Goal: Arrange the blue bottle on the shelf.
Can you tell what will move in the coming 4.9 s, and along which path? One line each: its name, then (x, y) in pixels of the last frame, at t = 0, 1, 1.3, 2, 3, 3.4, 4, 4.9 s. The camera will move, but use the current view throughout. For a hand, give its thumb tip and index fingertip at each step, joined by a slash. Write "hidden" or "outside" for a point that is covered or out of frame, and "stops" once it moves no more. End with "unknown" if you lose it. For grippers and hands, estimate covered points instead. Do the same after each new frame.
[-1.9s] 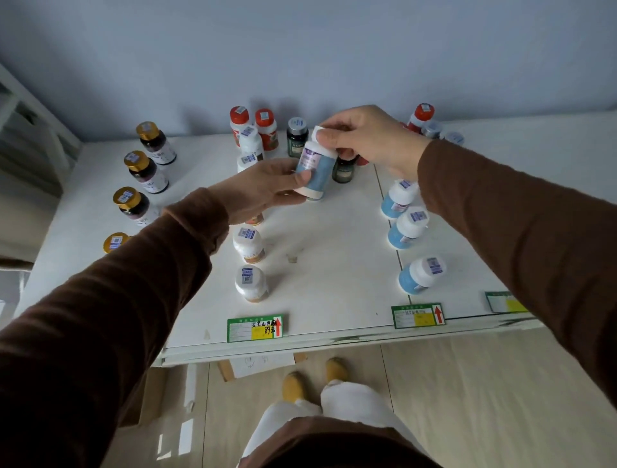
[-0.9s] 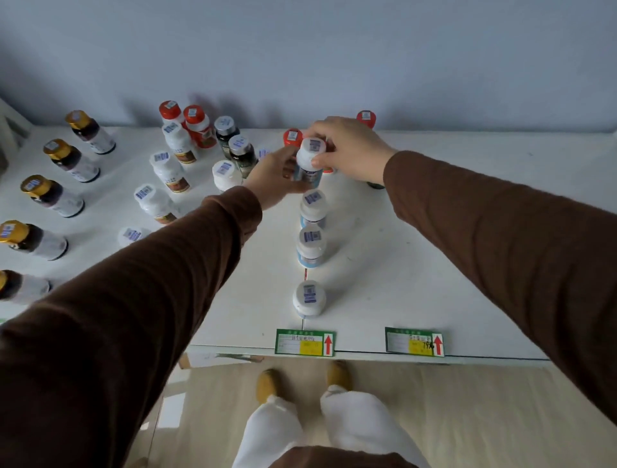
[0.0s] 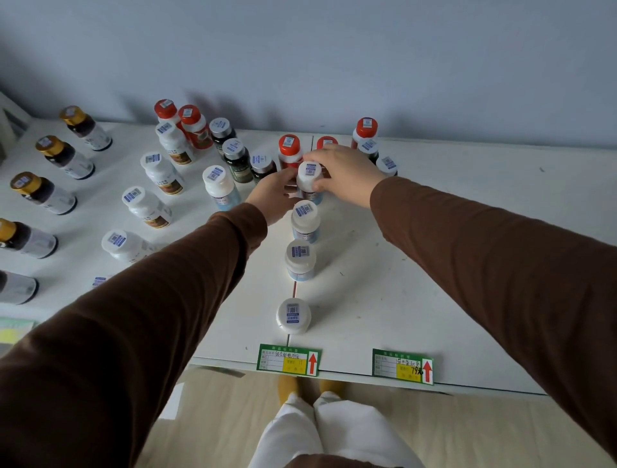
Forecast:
white bottle with blue label: (221, 187) (221, 187) (220, 190) (224, 148) (314, 119) (321, 127) (313, 144) (314, 145)
left hand: (302, 203)/(306, 179) (181, 178)/(189, 158) (209, 203)/(210, 182) (201, 151)/(234, 163) (315, 149)/(310, 129) (318, 154)/(317, 132) (309, 157)/(309, 143) (302, 154)/(309, 133)
right hand: (313, 183)/(305, 159) (199, 171)/(201, 155) (214, 184)/(212, 174) (191, 94)/(237, 124) (312, 118)/(313, 96) (320, 124)/(319, 103) (309, 147)/(308, 128) (307, 141)/(311, 120)

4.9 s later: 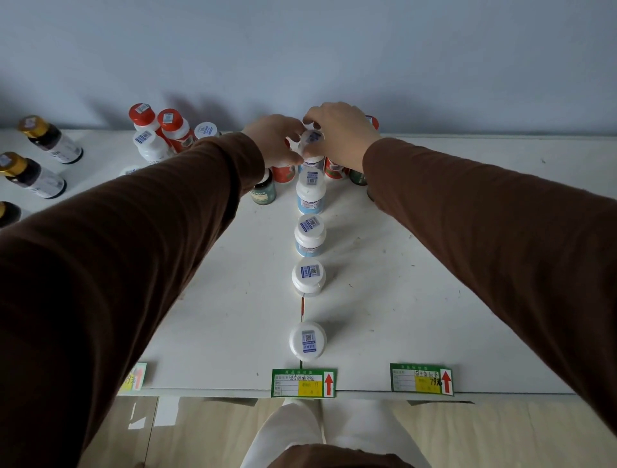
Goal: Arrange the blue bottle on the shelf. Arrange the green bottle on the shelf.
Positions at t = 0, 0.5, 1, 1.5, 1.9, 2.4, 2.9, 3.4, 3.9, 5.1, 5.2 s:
left hand: (301, 160)/(306, 136) (304, 171)/(310, 141) (433, 370)/(432, 326) (414, 448)/(409, 403) (412, 410)/(410, 381) (405, 386)/(388, 360) (404, 386)/(389, 361) (407, 388)/(375, 358) (404, 387)/(382, 361) (389, 401)/(383, 373) (352, 377)/(349, 354)
right hand: (305, 146)/(307, 122) (350, 164)/(349, 146) (481, 363)/(474, 346) (466, 448)/(456, 416) (453, 401)/(429, 427) (450, 389)/(418, 407) (449, 388)/(417, 405) (450, 391)/(418, 412) (450, 390)/(416, 413) (456, 381)/(443, 374) (432, 361)/(422, 350)

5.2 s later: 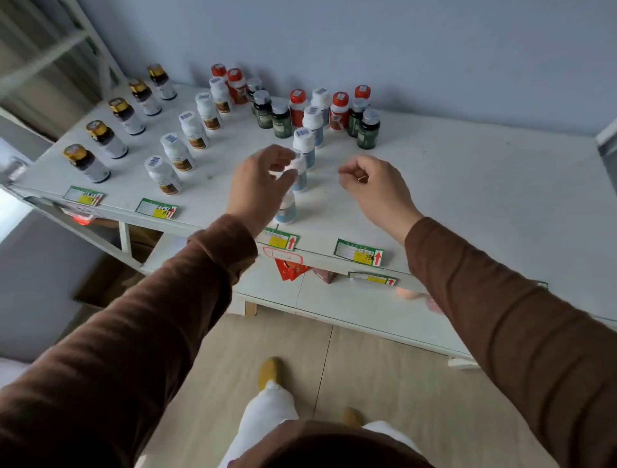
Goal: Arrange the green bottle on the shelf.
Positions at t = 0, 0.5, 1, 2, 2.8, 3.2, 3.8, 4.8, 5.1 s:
green bottle with silver cap: (281, 119) (281, 119) (281, 119) (272, 93) (302, 114) (367, 172) (367, 216) stops
left hand: (292, 171)/(294, 159) (247, 141)/(243, 130) (272, 134)/(268, 123) (253, 104)/(270, 99) (288, 137)/(301, 122) (363, 193)/(361, 172) (371, 233)/(371, 214) (357, 146)/(352, 134) (357, 137)/(357, 135)
right hand: (343, 175)/(341, 175) (276, 115)/(275, 103) (284, 112)/(279, 102) (269, 63)/(266, 63) (301, 86)/(296, 72) (363, 161)/(362, 144) (367, 222)/(367, 204) (379, 119)/(386, 109) (360, 123)/(374, 111)

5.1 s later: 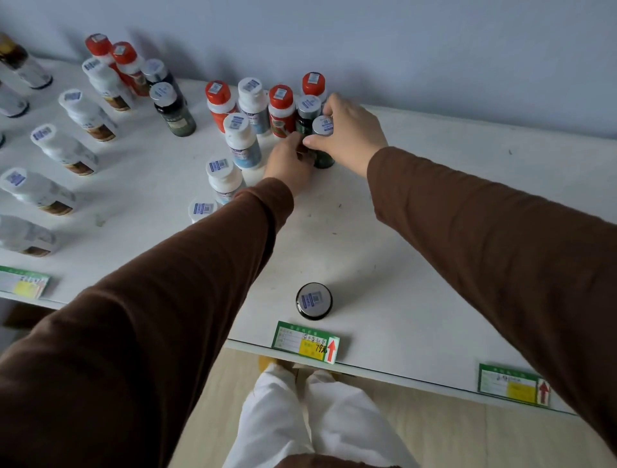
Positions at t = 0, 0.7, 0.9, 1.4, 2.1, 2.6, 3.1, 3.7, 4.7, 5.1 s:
green bottle with silver cap: (323, 142) (360, 185) (363, 196) (338, 210) (326, 240) stops
green bottle with silver cap: (308, 116) (308, 116) (308, 116) (308, 116) (308, 116) (308, 116) (311, 125) (380, 138) (335, 181) (333, 190)
left hand: (308, 152)/(308, 147) (336, 195)/(352, 193) (349, 231)/(352, 201) (336, 246)/(331, 209) (303, 244)/(310, 211) (307, 142)/(292, 122) (299, 138)/(297, 130) (354, 148)/(381, 150) (328, 200)/(325, 181) (314, 196)/(320, 165)
right hand: (307, 139)/(328, 118) (377, 140)/(366, 157) (379, 161)/(358, 154) (343, 212)/(337, 181) (322, 253)/(323, 216) (328, 110)/(325, 87) (314, 126)/(311, 104) (390, 71)/(385, 107) (334, 187)/(332, 161) (315, 175)/(327, 145)

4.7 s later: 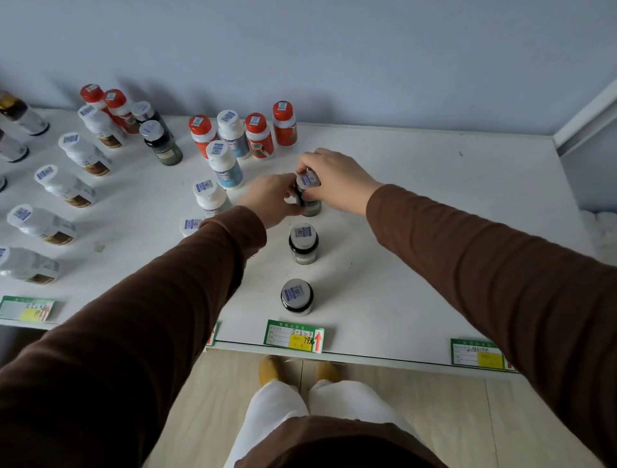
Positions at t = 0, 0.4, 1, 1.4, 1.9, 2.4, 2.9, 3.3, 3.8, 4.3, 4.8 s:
green bottle with silver cap: (161, 143) (161, 143) (161, 143) (161, 143) (161, 146) (129, 118) (170, 125) (300, 134) (311, 154) stops
left hand: (304, 209)/(301, 193) (291, 207)/(294, 180) (151, 153)/(143, 129) (142, 163)/(134, 145) (149, 156)/(160, 143) (104, 120)/(138, 131) (160, 150)/(187, 135) (299, 160)/(298, 138) (306, 168)/(307, 153) (288, 165)/(289, 143) (217, 129)/(219, 107)
right hand: (306, 196)/(303, 175) (288, 187)/(297, 161) (159, 122)/(160, 107) (146, 130)/(141, 110) (148, 138)/(154, 127) (100, 72)/(137, 98) (154, 98)/(153, 85) (299, 130)/(298, 108) (311, 155)/(309, 134) (314, 152)/(314, 126) (244, 105)/(241, 90)

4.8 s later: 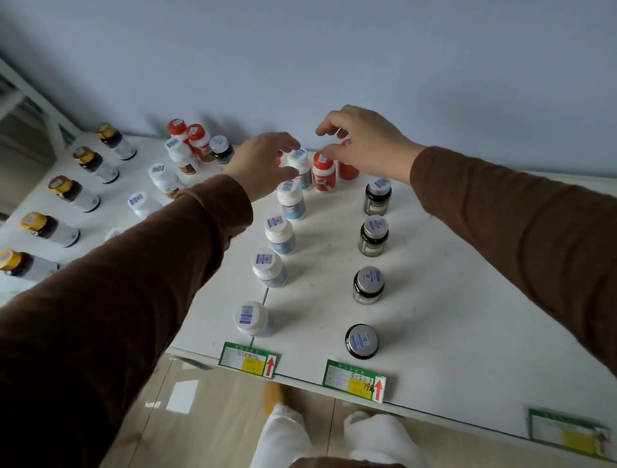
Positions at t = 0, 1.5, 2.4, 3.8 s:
green bottle with silver cap: (222, 150) (222, 141) (361, 141) (382, 161)
left hand: (293, 170)/(297, 148) (212, 145)/(227, 147) (356, 170)/(360, 142) (358, 158)/(364, 145)
right hand: (324, 150)/(320, 135) (215, 117)/(225, 121) (364, 137)/(365, 118) (378, 167)/(380, 147)

